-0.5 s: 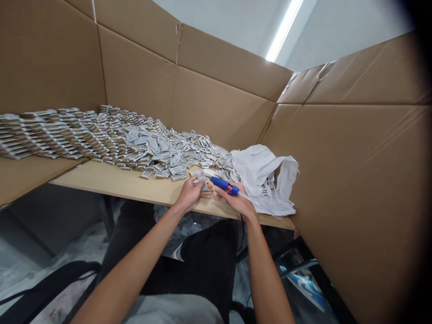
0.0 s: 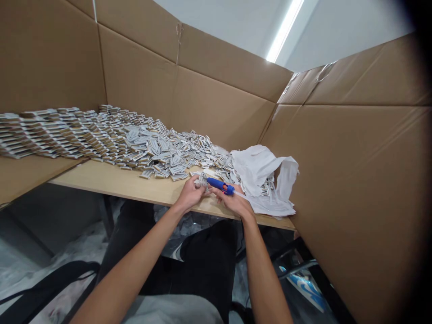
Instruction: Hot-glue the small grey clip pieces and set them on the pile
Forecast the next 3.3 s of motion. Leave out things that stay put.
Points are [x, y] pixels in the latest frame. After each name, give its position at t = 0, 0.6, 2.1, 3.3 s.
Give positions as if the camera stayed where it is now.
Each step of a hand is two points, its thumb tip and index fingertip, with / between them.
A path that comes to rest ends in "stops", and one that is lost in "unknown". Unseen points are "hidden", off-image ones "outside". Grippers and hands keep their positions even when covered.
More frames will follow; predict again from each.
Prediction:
left hand: [213, 185]/[207, 179] [213, 185]/[207, 180] [208, 180]/[205, 185] [206, 183]/[203, 189]

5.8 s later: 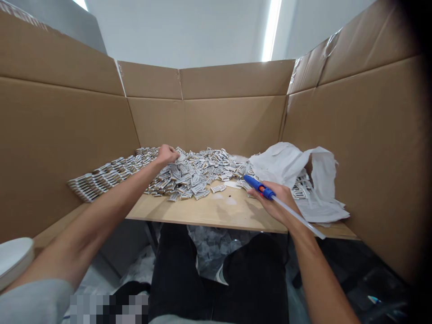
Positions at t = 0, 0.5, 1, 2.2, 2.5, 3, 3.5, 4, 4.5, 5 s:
blue hot glue gun: [259, 187] [258, 186] [264, 183] [243, 185] [236, 189] [237, 188] [230, 191] [232, 190] [257, 183] [239, 191]
small grey clip piece: hidden hidden [219, 187] [221, 193] [218, 193] [221, 193] [222, 198] [220, 193] [220, 192] [216, 192]
right hand: [250, 190]/[259, 197] [248, 191]/[261, 198] [255, 188]/[264, 191] [236, 188]/[238, 193] [231, 193]/[232, 194] [232, 190]/[234, 194] [230, 198]/[230, 198] [227, 198]/[232, 196] [253, 186]/[256, 187] [233, 195]/[232, 193]

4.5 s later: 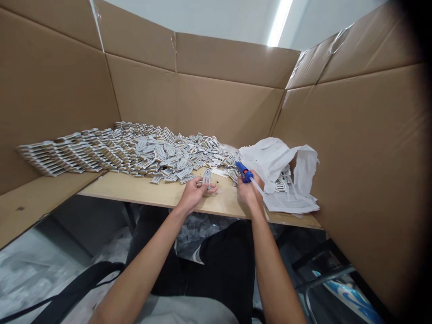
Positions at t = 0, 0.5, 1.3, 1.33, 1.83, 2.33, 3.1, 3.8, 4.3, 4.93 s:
blue hot glue gun: [244, 173] [226, 179] [217, 185] [217, 185] [218, 184] [213, 184] [217, 184] [220, 185] [219, 185] [219, 175]
small grey clip piece: [207, 178] [202, 178] [201, 178] [201, 178] [201, 178] [201, 178] [205, 186] [204, 187] [203, 186] [202, 183]
left hand: [213, 183]/[209, 183] [208, 177]/[204, 179] [209, 182]/[204, 176] [209, 182]/[204, 176] [210, 182]/[204, 176] [210, 182]/[205, 175] [208, 179]/[205, 181] [207, 182]/[205, 183] stops
right hand: [240, 176]/[242, 177] [219, 182]/[219, 180] [212, 189]/[216, 193] stops

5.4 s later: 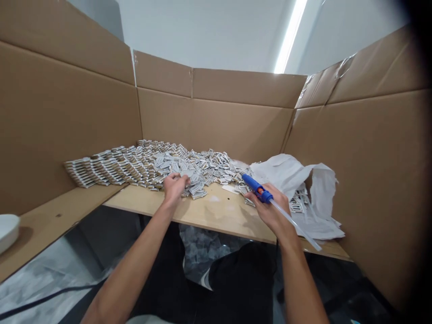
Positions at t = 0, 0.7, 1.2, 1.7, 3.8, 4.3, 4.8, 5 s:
blue hot glue gun: [257, 188] [262, 189] [262, 189] [263, 190] [272, 191] stops
left hand: [189, 176]/[183, 176] [181, 153]/[182, 150] [181, 172]/[188, 174] [187, 163]/[185, 165] [156, 192]/[153, 194] [195, 242]/[214, 208] unknown
right hand: [246, 192]/[255, 198] [252, 192]/[260, 198] [252, 192]/[261, 199] [254, 193]/[260, 198] [259, 193]/[270, 200] stops

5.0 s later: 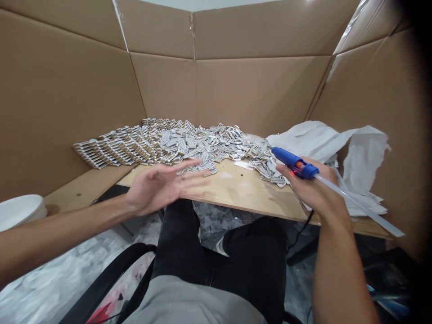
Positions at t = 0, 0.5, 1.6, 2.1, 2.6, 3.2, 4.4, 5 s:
blue hot glue gun: [295, 163] [291, 163] [293, 164] [295, 164] [291, 165] [287, 166] [289, 165] [279, 168]
left hand: [189, 185]/[203, 174] [181, 167]/[183, 158] [199, 154]/[198, 155] [201, 257]/[205, 250] [211, 261]/[199, 273] [206, 169]/[211, 170] [213, 171]/[208, 168] [239, 272]/[217, 267]
right hand: [279, 166]/[290, 173] [275, 166]/[288, 173] [277, 166]/[289, 173] [278, 166]/[289, 172] [275, 168]/[286, 172] [272, 169]/[284, 176] [273, 168]/[286, 175] [268, 173]/[276, 179]

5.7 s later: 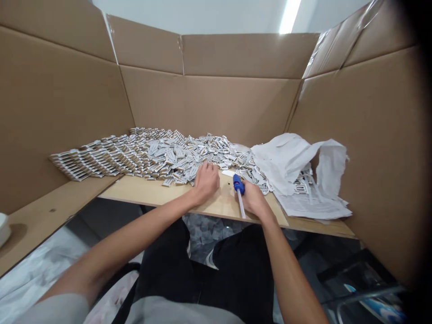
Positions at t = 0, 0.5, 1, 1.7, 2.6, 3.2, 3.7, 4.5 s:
blue hot glue gun: [238, 184] [258, 175] [245, 175] [238, 174] [242, 172] [239, 173] [242, 173] [253, 172]
left hand: [219, 178]/[219, 176] [219, 164]/[219, 166] [229, 186]/[221, 190] [228, 185]/[225, 182] [228, 184]/[222, 180] [227, 184]/[219, 181] [224, 181]/[220, 181] [220, 176]/[218, 194]
right hand: [238, 193]/[237, 189] [253, 183]/[252, 181] [236, 177]/[234, 181] [227, 175]/[228, 180] [233, 179]/[234, 178] [230, 179]/[234, 179] [227, 180]/[237, 181] [235, 179]/[247, 181]

